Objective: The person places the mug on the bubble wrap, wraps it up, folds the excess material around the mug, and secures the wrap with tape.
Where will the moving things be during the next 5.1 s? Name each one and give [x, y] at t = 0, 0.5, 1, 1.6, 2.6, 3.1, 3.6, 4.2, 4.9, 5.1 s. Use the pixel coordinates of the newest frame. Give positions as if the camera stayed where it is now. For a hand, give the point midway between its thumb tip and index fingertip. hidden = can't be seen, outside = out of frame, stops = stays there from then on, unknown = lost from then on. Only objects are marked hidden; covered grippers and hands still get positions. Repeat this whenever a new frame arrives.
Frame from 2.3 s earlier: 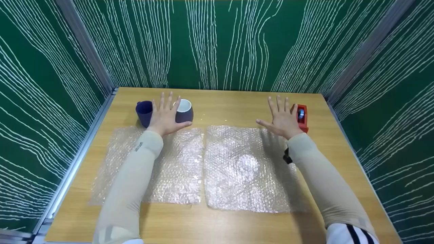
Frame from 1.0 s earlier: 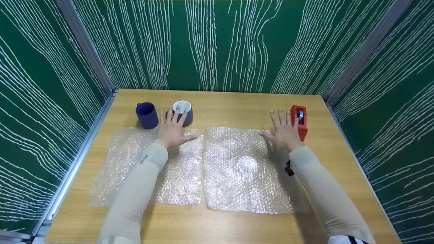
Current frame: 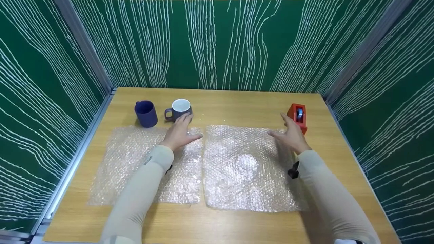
left hand: [206, 124] [208, 126] [211, 135] [214, 142] [210, 141] [209, 141] [209, 141] [207, 137] [196, 132] [192, 130]
right hand: [284, 120] [288, 127] [291, 137] [293, 145] [286, 139] [273, 141] [266, 150] stops

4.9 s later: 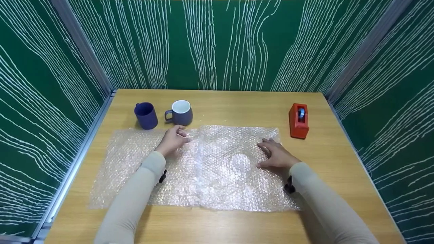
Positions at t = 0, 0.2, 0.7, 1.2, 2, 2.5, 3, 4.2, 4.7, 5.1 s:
left hand: [196, 133] [192, 131] [184, 123] [182, 117] [180, 115] [184, 118] [190, 121] [195, 121] [192, 113] [195, 111]

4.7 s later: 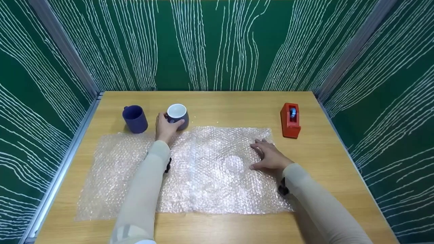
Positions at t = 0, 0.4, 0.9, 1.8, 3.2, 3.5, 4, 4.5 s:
dark blue mug with white interior: [178, 117] [177, 116] [178, 116] [187, 113] [227, 136] [233, 142] [237, 149] [239, 153]
left hand: [184, 115] [186, 113] [187, 113] [196, 110] [236, 135] [242, 141] [247, 147] [248, 151]

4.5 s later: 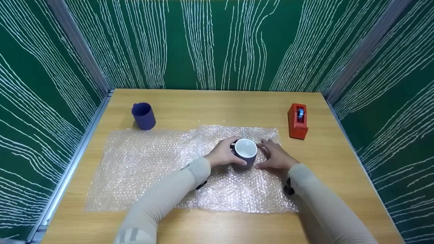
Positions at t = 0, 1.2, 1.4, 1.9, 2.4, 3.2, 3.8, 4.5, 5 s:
dark blue mug with white interior: [245, 152] [244, 154] [244, 154] [244, 154] [244, 154] [243, 155] [240, 151] [236, 147] [236, 146]
clear bubble wrap sheet: [243, 169] [243, 169] [243, 169] [243, 169] [243, 169] [241, 168] [238, 165] stops
left hand: [254, 150] [250, 150] [245, 148] [228, 135] [212, 132] [212, 129] [219, 124] [228, 120] [242, 129]
right hand: [264, 155] [265, 154] [266, 153] [264, 149] [260, 149] [253, 150] [250, 147] [246, 143] [250, 142]

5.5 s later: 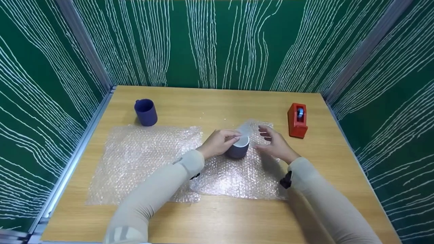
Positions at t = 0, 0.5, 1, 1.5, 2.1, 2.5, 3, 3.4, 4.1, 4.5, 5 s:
left hand: [250, 136] [251, 144] [250, 148] [249, 138] [246, 124] [246, 128] [246, 134] [245, 136] [241, 135] stops
right hand: [265, 135] [265, 129] [257, 133] [256, 135] [256, 135] [256, 136] [256, 135] [259, 134] [266, 152] [272, 165] [282, 175]

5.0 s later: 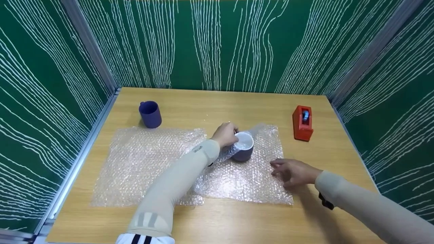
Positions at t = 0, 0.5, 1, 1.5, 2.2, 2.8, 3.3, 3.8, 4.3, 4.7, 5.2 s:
clear bubble wrap sheet: [243, 166] [243, 166] [241, 165] [240, 164] [237, 162] [232, 160] [230, 157] stops
left hand: [244, 137] [245, 136] [245, 137] [245, 137] [245, 137] [249, 133] [244, 123] [246, 124] [241, 125] stops
right hand: [286, 179] [288, 180] [286, 177] [280, 164] [274, 150] [270, 136] [264, 126] [258, 123] [255, 125] [255, 133] [251, 142]

